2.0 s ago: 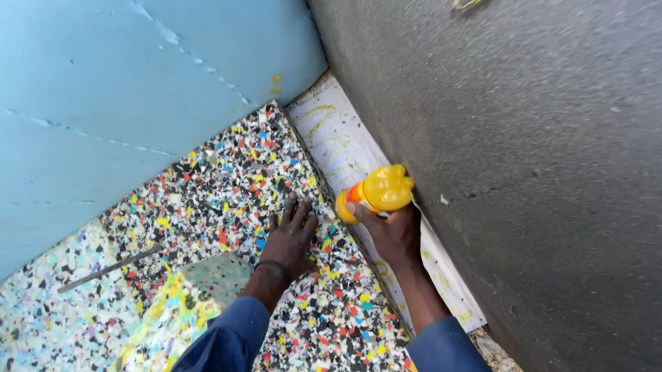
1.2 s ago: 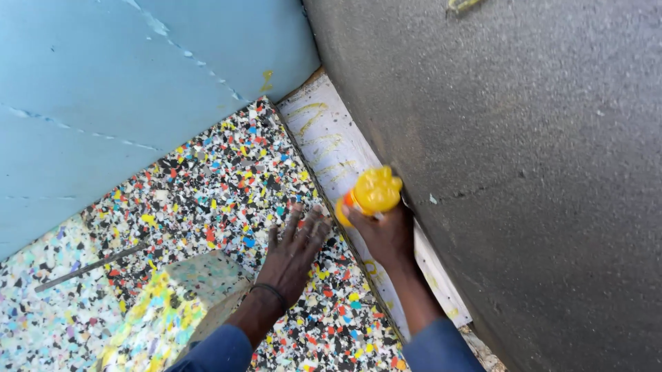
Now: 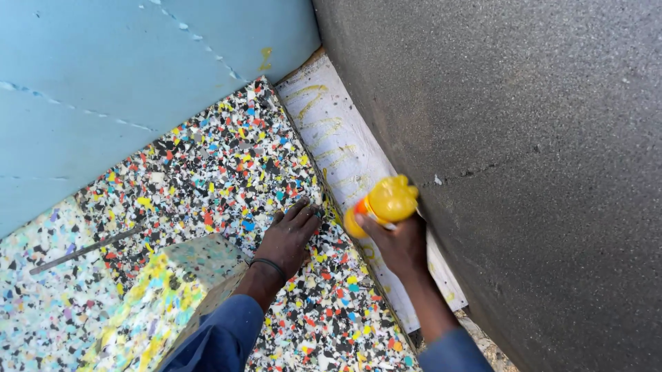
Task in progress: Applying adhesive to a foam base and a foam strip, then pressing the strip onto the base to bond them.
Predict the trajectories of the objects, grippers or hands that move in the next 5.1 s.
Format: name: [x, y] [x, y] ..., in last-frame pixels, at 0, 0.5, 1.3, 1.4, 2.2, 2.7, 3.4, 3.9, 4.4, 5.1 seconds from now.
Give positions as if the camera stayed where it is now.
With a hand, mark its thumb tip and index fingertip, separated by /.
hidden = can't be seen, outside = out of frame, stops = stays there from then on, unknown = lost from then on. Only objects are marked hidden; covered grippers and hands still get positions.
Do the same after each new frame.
yellow plastic glue bottle: [381, 206] [401, 238] [380, 210] [385, 221] [375, 198] [377, 190] [339, 126] [340, 126] [335, 135] [331, 110]
left hand: [308, 253]/[319, 224] [307, 255]/[319, 224] [307, 252]/[319, 221] [307, 253]/[319, 221] [309, 257]/[321, 224] [290, 204]/[304, 154] [290, 195]/[287, 160] [293, 199]/[287, 159] [292, 198]/[291, 146] [294, 199]/[279, 141]
right hand: [358, 218]/[379, 205] [382, 250]/[402, 241] [357, 220]/[384, 210] [363, 232]/[388, 222] [351, 213]/[373, 200] [355, 199]/[374, 188] [320, 144]/[340, 123] [318, 137]/[343, 129] [318, 150]/[337, 140] [313, 126]/[336, 111]

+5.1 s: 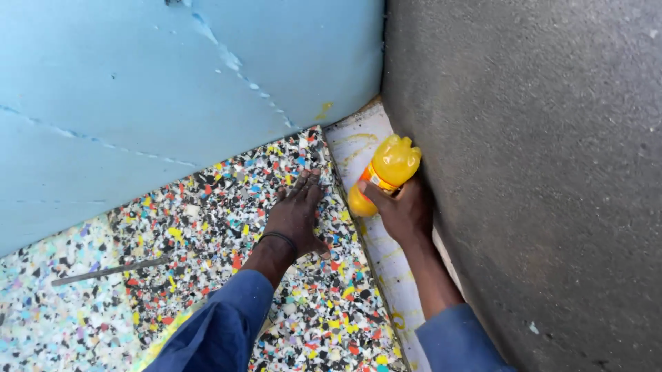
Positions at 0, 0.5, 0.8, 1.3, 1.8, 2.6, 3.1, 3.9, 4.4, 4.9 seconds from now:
yellow plastic glue bottle: [385, 174] [380, 182] [376, 148] [371, 126] [368, 124] [367, 133] [372, 134] [366, 113] [363, 124] [376, 123]
left hand: [330, 258]/[323, 194] [328, 252]/[323, 193] [328, 256]/[324, 187] [323, 220]/[310, 150] [320, 213]/[310, 155] [320, 214]/[314, 151] [321, 213]/[313, 149] [307, 196]/[314, 148] stops
right hand: [364, 190]/[389, 174] [361, 193]/[384, 183] [352, 160]/[372, 148] [344, 139]/[370, 126] [344, 129]/[376, 118] [343, 142]/[370, 133] [347, 146]/[373, 135] [346, 132]/[374, 108] [349, 142]/[368, 126] [351, 136]/[378, 123]

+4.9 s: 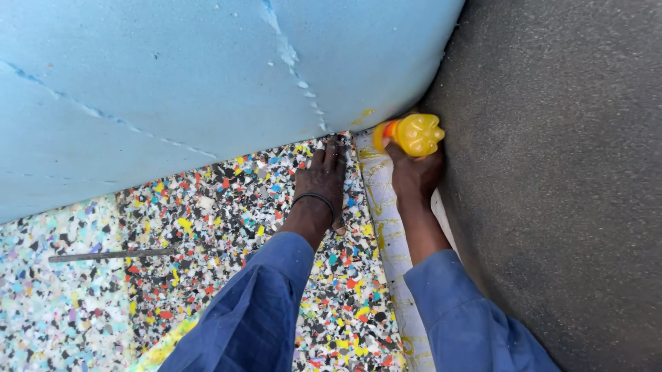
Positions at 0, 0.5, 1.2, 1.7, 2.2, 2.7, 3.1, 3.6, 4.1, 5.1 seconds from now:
yellow plastic glue bottle: [410, 135] [413, 183] [409, 198] [401, 143] [445, 318] [441, 295] outside [424, 266] outside outside
left hand: [333, 203]/[344, 155] [328, 203]/[345, 153] [360, 334]/[343, 236] [341, 276]/[350, 232] [352, 296]/[346, 237] [361, 328]/[347, 233] [361, 326]/[346, 232] [356, 310]/[351, 237] [364, 323]/[349, 231] [365, 329]/[347, 231]
right hand: [381, 146]/[411, 135] [411, 200]/[432, 174] [399, 213]/[420, 176] [402, 150]/[402, 120] [422, 324]/[453, 297] [441, 296]/[439, 276] outside [396, 272]/[432, 257] outside outside

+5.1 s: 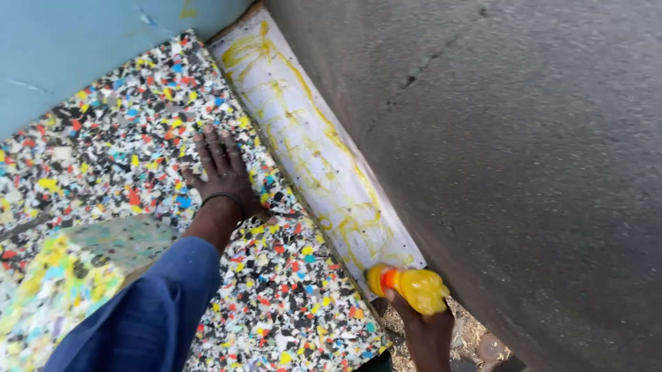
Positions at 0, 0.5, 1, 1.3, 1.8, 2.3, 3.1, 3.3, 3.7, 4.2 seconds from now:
yellow plastic glue bottle: [409, 286] [383, 247] [386, 252] [400, 283] [375, 245] [412, 293] [402, 302] [378, 254] [402, 288] [377, 253]
left hand: [277, 220]/[223, 133] [274, 222]/[222, 134] [275, 220]/[221, 133] [277, 219]/[223, 133] [276, 221]/[222, 135] [278, 222]/[222, 134] [276, 223]/[221, 133] [274, 222]/[220, 133] [274, 221]/[220, 134] [277, 282]/[248, 243]
right hand: [389, 294]/[404, 279] [364, 258]/[384, 246] [366, 260]/[386, 258] [381, 290]/[399, 296] [361, 256]/[375, 253] [412, 302]/[424, 278] [403, 311]/[411, 284] [379, 271]/[385, 236] [402, 298]/[416, 274] [350, 267]/[385, 249]

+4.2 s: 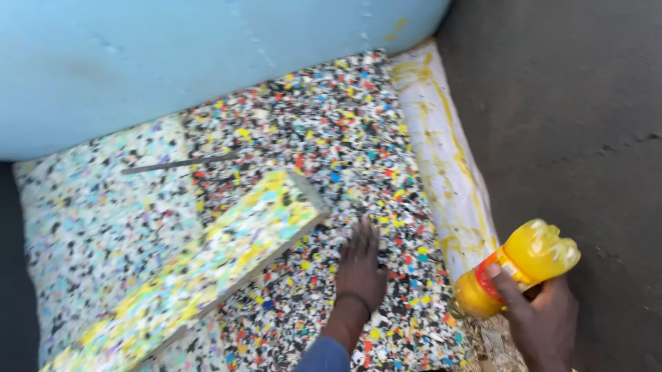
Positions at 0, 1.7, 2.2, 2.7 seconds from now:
yellow plastic glue bottle: [515, 267] [284, 365] outside outside
long speckled foam strip: [191, 281] [193, 306] [163, 338] outside
left hand: [385, 268]/[374, 227] outside unknown
right hand: [492, 270]/[516, 267] [272, 339]/[296, 348] unknown

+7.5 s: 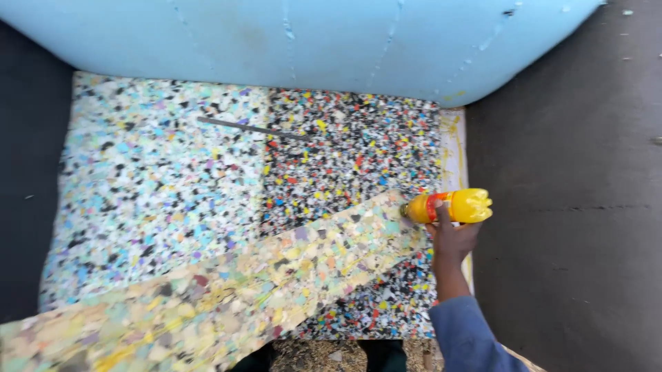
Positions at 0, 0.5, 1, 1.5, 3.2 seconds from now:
yellow plastic glue bottle: [448, 208] [263, 271] [146, 306] [131, 250] [48, 252]
long speckled foam strip: hidden [260, 316] [289, 300] [189, 346] [282, 252]
right hand: [438, 201]/[467, 207] [241, 283]/[260, 260] [146, 276]/[143, 282] [94, 243]/[124, 245] [301, 286]/[317, 305]

